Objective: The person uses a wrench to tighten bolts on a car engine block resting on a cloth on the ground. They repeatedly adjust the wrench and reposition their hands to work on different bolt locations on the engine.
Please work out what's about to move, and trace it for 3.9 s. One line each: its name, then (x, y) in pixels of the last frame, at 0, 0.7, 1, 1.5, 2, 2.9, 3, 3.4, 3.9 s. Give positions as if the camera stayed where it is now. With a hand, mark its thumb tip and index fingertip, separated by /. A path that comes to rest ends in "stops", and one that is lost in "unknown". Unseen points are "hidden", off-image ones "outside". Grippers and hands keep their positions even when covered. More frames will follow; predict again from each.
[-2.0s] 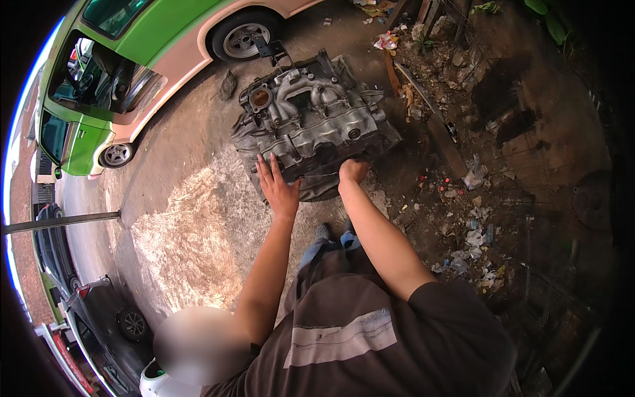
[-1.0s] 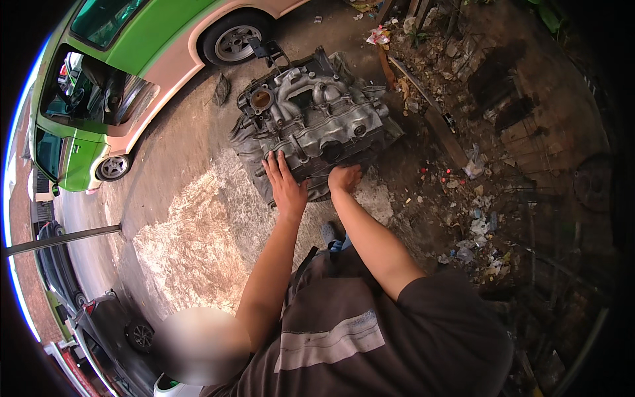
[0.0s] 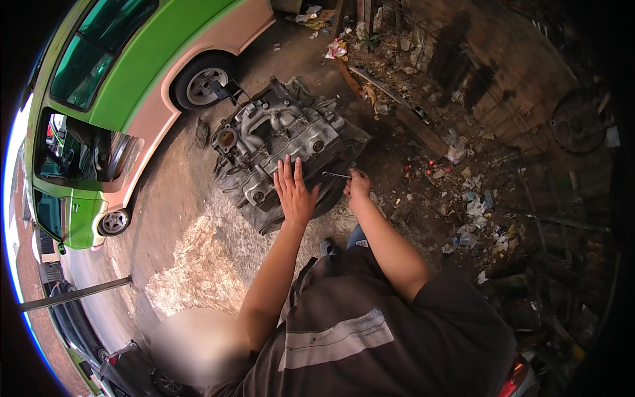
silver combination wrench: (337, 176) (340, 162) stops
left hand: (317, 185)/(297, 157) (333, 163)/(324, 128) (330, 163)/(322, 129) (329, 164)/(322, 131) (330, 163)/(324, 131) (329, 163)/(324, 130) (330, 163)/(325, 130) (332, 164)/(325, 131) (332, 160)/(327, 126)
right hand: (350, 169)/(349, 170) (352, 146)/(352, 148) (347, 143)/(347, 146) (344, 130)/(349, 126) (342, 119)/(349, 106) (346, 126)/(352, 120) (345, 130)/(351, 123) (345, 137)/(353, 130) (344, 160)/(342, 157)

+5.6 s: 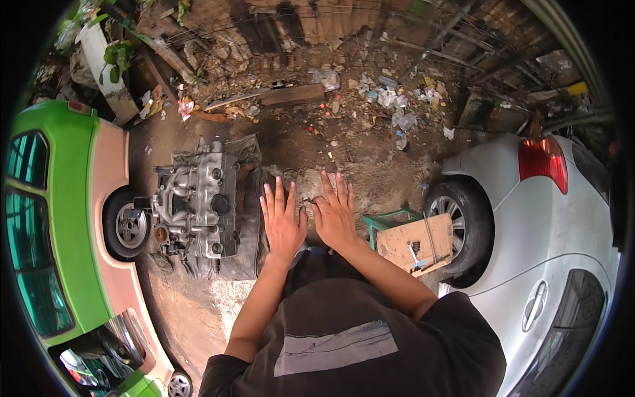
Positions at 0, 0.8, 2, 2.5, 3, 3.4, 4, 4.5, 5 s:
silver combination wrench: (311, 201) (367, 240) (419, 275) (410, 261) (405, 265) (405, 264) (397, 265) (341, 297) (282, 320)
small dark bolt: hidden hidden hidden hidden (397, 266) (393, 262) (393, 271) (334, 306) (280, 331)
left hand: (302, 209)/(292, 183) (350, 238)/(362, 213) (403, 278)/(410, 267) (396, 272)/(399, 265) (397, 269)/(396, 264) (394, 263)/(393, 259) (392, 274)/(393, 272) (331, 307)/(337, 302) (278, 333)/(276, 325)
right hand: (314, 206)/(318, 204) (366, 248)/(368, 248) (418, 281)/(419, 279) (410, 264)/(410, 263) (404, 267)/(404, 266) (404, 264)/(403, 263) (394, 272)/(392, 268) (337, 307)/(334, 301) (280, 326)/(279, 325)

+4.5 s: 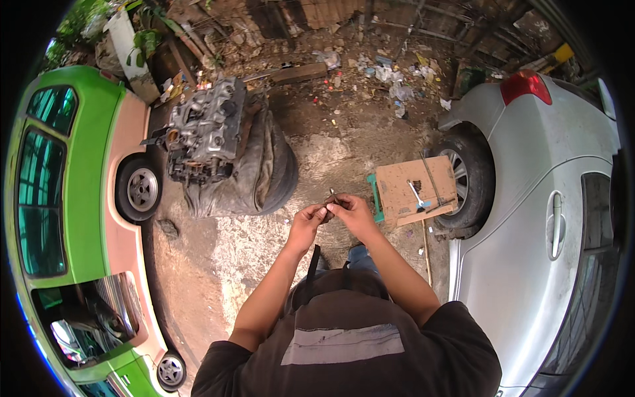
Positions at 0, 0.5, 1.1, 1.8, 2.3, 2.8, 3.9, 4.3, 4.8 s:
silver combination wrench: (333, 196) (268, 210) (250, 197) (228, 198) (206, 219) (203, 225) (195, 222) (177, 197) (159, 189)
small dark bolt: (326, 208) (265, 228) (249, 220) (229, 219) (203, 234) (200, 243) (193, 238) (175, 215) (156, 204)
left hand: (324, 208)/(331, 208) (262, 231)/(262, 222) (241, 225)/(243, 216) (226, 226)/(225, 218) (203, 245)/(198, 238) (202, 249)/(197, 243) (196, 244)/(192, 238) (175, 219)/(174, 215) (154, 207)/(157, 203)
right hand: (330, 206)/(327, 203) (264, 218)/(265, 221) (248, 208)/(249, 214) (226, 213)/(226, 213) (203, 231)/(202, 231) (198, 239)/(198, 236) (189, 233)/(191, 235) (174, 208)/(174, 211) (155, 200)/(157, 200)

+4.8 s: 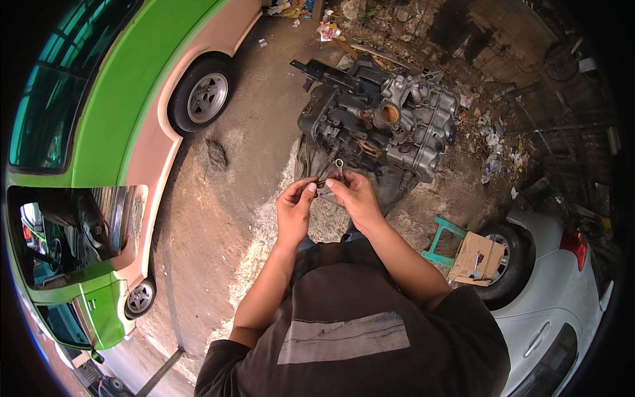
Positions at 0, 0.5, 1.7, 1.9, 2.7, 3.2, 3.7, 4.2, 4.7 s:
silver combination wrench: (341, 171) (305, 163) (305, 102) (281, 82) (335, 88) (315, 108) (311, 137) (324, 134) (322, 138)
small dark bolt: (320, 185) (285, 164) (285, 102) (265, 78) (325, 71) (323, 87) (321, 130) (333, 125) (331, 130)
left hand: (314, 186)/(316, 179) (278, 161)/(284, 157) (284, 108)/(287, 99) (261, 85)/(268, 74) (318, 71)/(333, 69) (320, 79)/(330, 85) (327, 112)/(335, 126) (332, 116)/(341, 133) (332, 119)/(342, 134)
right hand: (327, 182)/(326, 181) (290, 168)/(289, 170) (291, 98)/(291, 100) (268, 77)/(270, 79) (325, 74)/(325, 80) (318, 95)/(317, 97) (320, 129)/(318, 132) (331, 125)/(329, 128) (329, 132)/(328, 132)

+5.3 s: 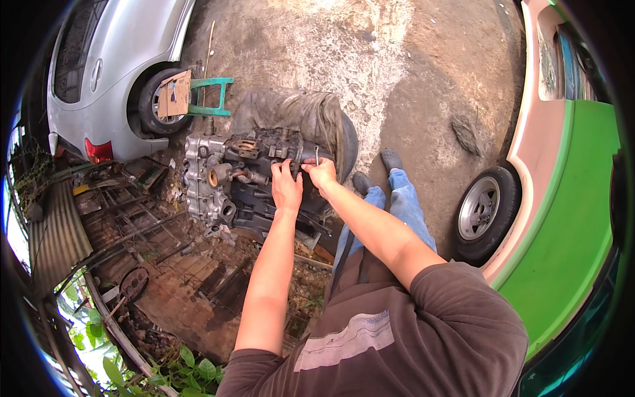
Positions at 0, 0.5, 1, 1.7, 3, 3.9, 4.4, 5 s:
left hand: (299, 174)/(289, 159) (299, 177)/(298, 152) (299, 179)/(298, 152) (299, 178)/(298, 149) (299, 175)/(299, 152) (298, 188)/(286, 177) stops

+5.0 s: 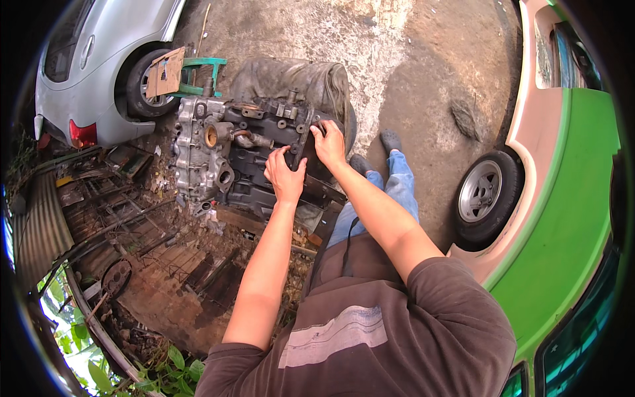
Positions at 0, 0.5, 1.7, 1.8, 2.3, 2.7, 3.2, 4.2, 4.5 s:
silver combination wrench: (322, 129) (322, 126) (267, 130) (268, 130) (258, 133) (272, 132) (266, 125) stops
left hand: (305, 161)/(287, 147) (304, 161)/(288, 147) (302, 166)/(293, 155) (302, 167)/(293, 155) (303, 163)/(292, 145) (304, 163)/(296, 141) (304, 159)/(298, 137) (298, 134)/(302, 118) (296, 134)/(300, 117)
right hand: (313, 129)/(318, 124) (313, 128)/(318, 123) (289, 139)/(290, 137) (290, 139)/(290, 138) (297, 139)/(292, 131) (307, 144)/(312, 144) (317, 133)/(322, 131) (313, 132)/(316, 130) (310, 130)/(314, 125)

